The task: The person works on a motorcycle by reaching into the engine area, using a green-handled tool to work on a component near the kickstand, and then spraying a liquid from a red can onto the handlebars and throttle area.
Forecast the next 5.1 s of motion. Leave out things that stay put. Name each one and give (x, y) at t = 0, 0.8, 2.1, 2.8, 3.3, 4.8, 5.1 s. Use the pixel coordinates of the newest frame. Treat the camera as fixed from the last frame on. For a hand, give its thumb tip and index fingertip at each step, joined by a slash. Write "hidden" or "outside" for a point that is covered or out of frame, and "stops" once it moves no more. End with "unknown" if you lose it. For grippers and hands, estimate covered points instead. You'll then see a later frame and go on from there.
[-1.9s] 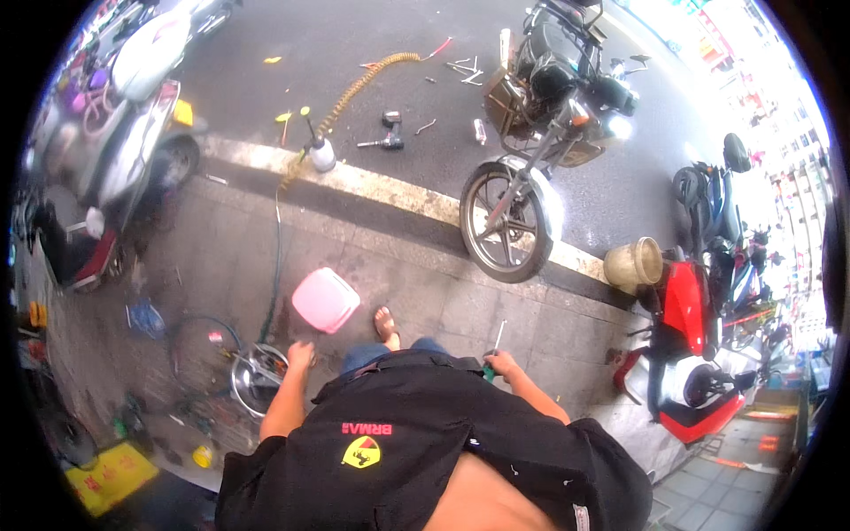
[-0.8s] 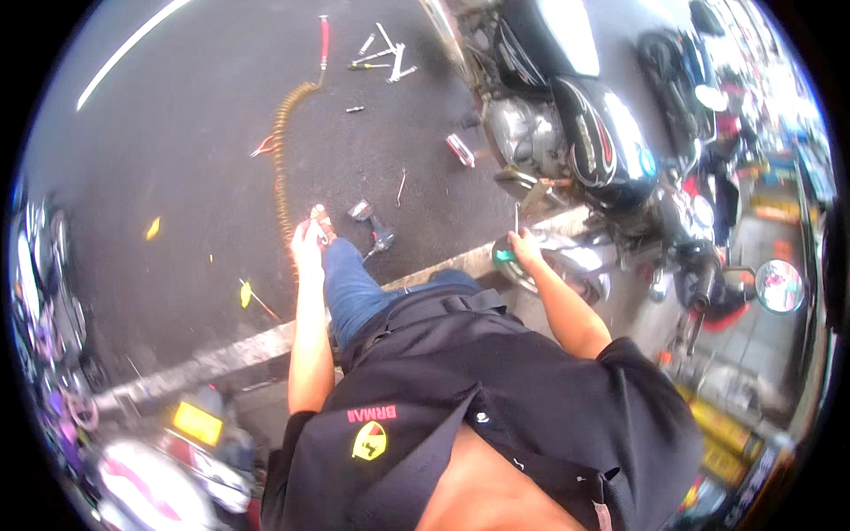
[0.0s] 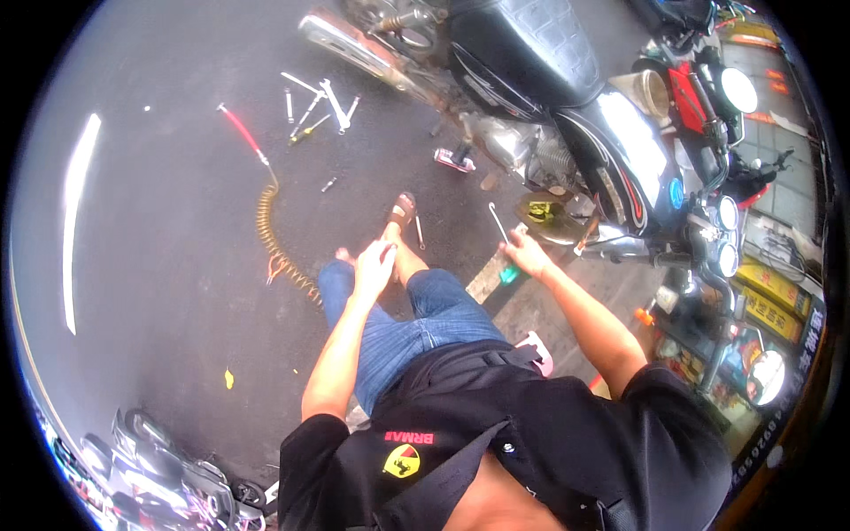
green-handled hook tool: (509, 259) (443, 227) hidden hidden hidden hidden hidden
small metal spring: (386, 251) (368, 262) hidden hidden hidden hidden hidden
left hand: (396, 245)/(394, 241) (380, 260)/(379, 260) (418, 146)/(416, 147) (446, 109)/(452, 106) stops
right hand: (502, 244)/(509, 236) (444, 218)/(445, 223) (459, 132)/(457, 128) (456, 124)/(456, 117) (452, 121)/(450, 116) (455, 121)/(453, 116) (460, 121)/(457, 115)

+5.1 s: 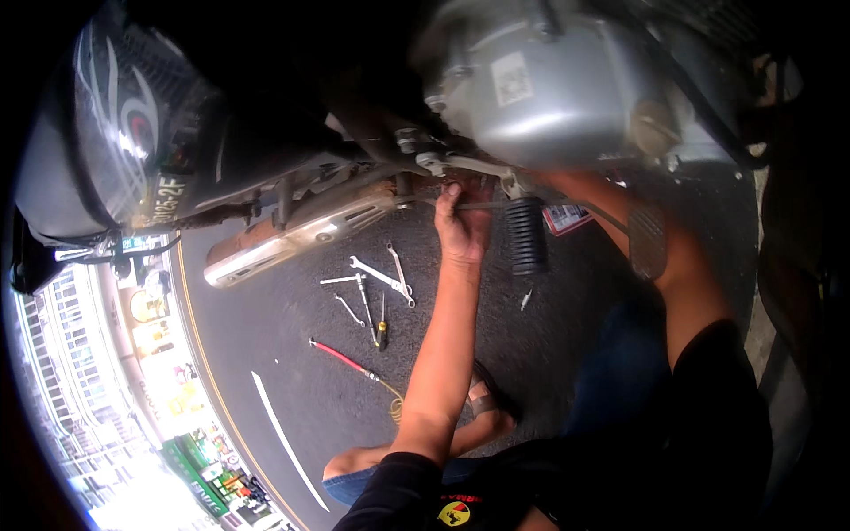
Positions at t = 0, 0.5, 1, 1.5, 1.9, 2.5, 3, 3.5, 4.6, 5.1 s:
left hand: (452, 187)/(455, 177) (454, 188)/(456, 176) (455, 186)/(457, 169) (456, 187)/(459, 174) (497, 226)/(514, 220) (399, 335)/(392, 309) (449, 401)/(458, 358) (403, 348)/(400, 322) unknown
right hand: (520, 150)/(516, 144) (523, 155)/(518, 149) (518, 148)/(515, 143) (520, 149)/(517, 146) (515, 148)/(512, 145) (491, 160)/(493, 147) (505, 156)/(504, 152) (477, 195)/(486, 181) (477, 108)/(479, 98) (473, 109)/(475, 99)

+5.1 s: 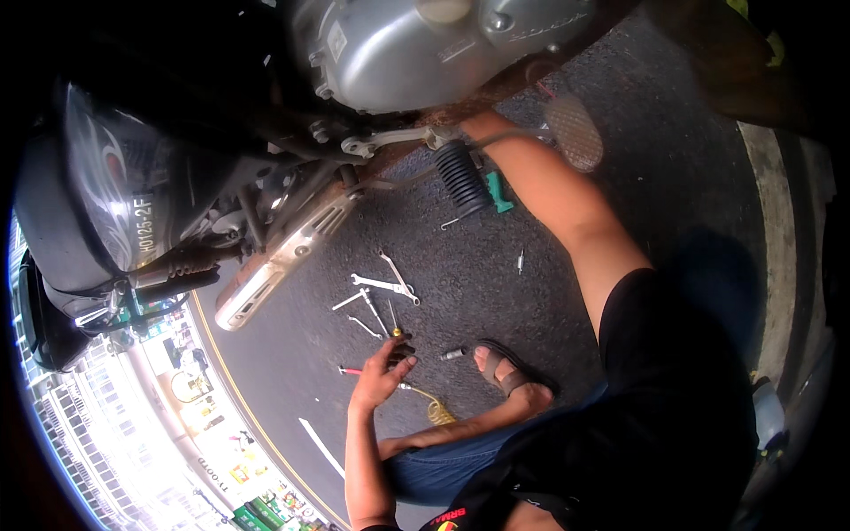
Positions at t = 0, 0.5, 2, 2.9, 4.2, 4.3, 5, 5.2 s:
motorcycle brake pedal: (572, 131) (572, 131) (572, 131) (572, 131) (572, 131) (572, 131) (623, 105) (567, 117)
left hand: (414, 360)/(405, 339) (412, 358)/(404, 337) (428, 399)/(416, 375) (430, 423)/(417, 391) (433, 294)/(434, 267) (429, 269)/(433, 246) (482, 125)/(507, 112) (445, 149)/(472, 131)
right hand: (406, 96)/(408, 87) (434, 108)/(436, 100) (467, 75)/(469, 69) (503, 84)/(506, 77) (500, 178)/(504, 162) (504, 200)/(506, 183) (618, 75)/(626, 78) (554, 85)/(569, 93)

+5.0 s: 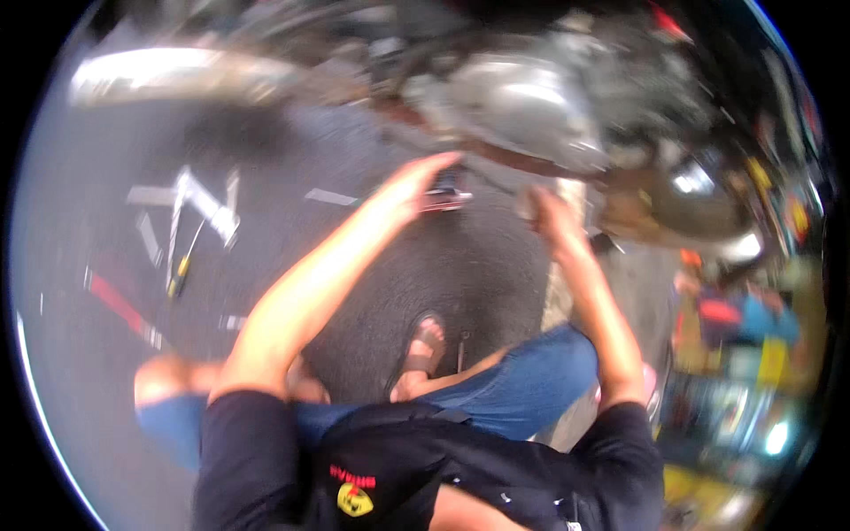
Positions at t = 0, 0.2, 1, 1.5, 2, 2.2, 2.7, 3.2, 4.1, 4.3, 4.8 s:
green-handled hook tool: (339, 199) (339, 199) (353, 212) (364, 217) (374, 159) (380, 147) (376, 156) (373, 166) (352, 182) stops
motorcycle brake pedal: (529, 203) (496, 188) (510, 192) stops
left hand: (449, 155)/(458, 161) (407, 147)/(418, 153) (258, 150)/(264, 153) (295, 174)/(301, 178) (312, 215)/(312, 222) (302, 224)/(301, 229) (297, 236)/(297, 241) (310, 226)/(310, 230) (365, 146)/(373, 144) (362, 151)/(372, 151) (355, 151)/(363, 159)
right hand: (534, 190)/(526, 195) (496, 170)/(490, 180) (366, 234)/(362, 220) (362, 208)/(370, 192) (383, 144)/(393, 133) (386, 132)/(392, 118) (372, 126)/(377, 110) (378, 150)/(388, 138) (357, 166)/(365, 156) (360, 170)/(368, 159) (399, 214)/(402, 202)

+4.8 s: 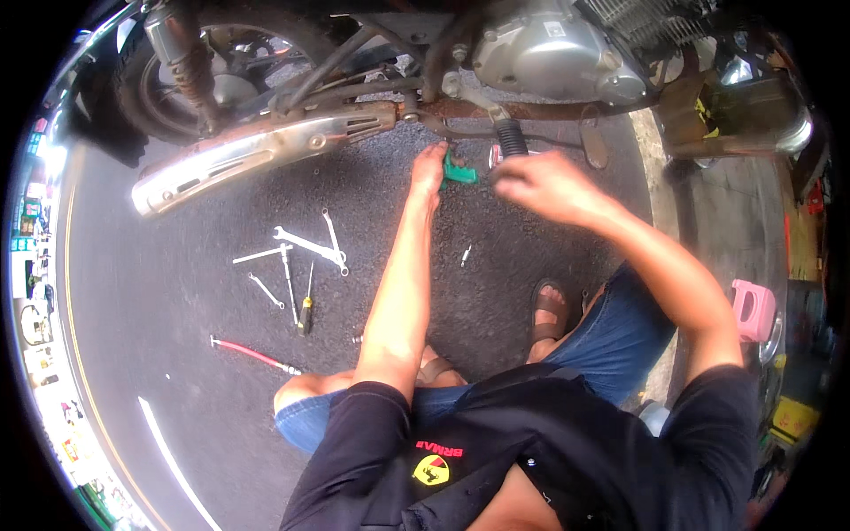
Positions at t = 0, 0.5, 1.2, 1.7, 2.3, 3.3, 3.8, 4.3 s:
left hand: (444, 143)/(454, 147) (445, 137)/(457, 143) (454, 148)/(440, 144) (440, 147)/(456, 149) (445, 143)/(459, 154) (457, 149)/(450, 145) (459, 157)/(445, 148) (454, 151)/(448, 146)
right hand: (503, 191)/(503, 179) (570, 134)/(597, 126) (573, 132)/(589, 128) (576, 136)/(592, 135) (577, 138)/(590, 138) (576, 136)/(592, 140) (573, 138)/(587, 142) (574, 135)/(584, 140)

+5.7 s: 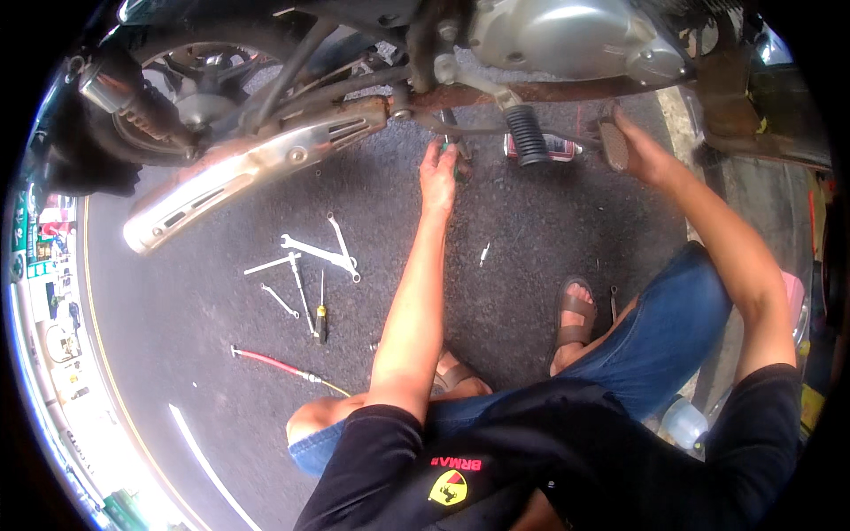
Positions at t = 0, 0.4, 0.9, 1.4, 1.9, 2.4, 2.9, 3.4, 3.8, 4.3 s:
green-handled hook tool: (450, 146) (462, 151) (484, 160) (505, 169) (509, 172) (503, 169) (497, 174) (501, 178) (502, 174) hidden
left hand: (454, 148)/(453, 139) (462, 143)/(461, 135) (459, 164)/(455, 163) (448, 106)/(448, 102) (453, 106)/(456, 102) (477, 104)/(460, 97) (477, 112)/(476, 108) (484, 117)/(481, 112) (483, 110)/(470, 90) (459, 137)/(458, 133)
right hand: (618, 102)/(591, 122) (599, 154)/(599, 161) (463, 131)/(473, 126) (486, 132)/(493, 122) (487, 133)/(499, 131) (483, 135)/(488, 122) (481, 137)/(483, 122) (489, 149)/(494, 141) (491, 146)/(493, 136) (476, 147)/(474, 135)

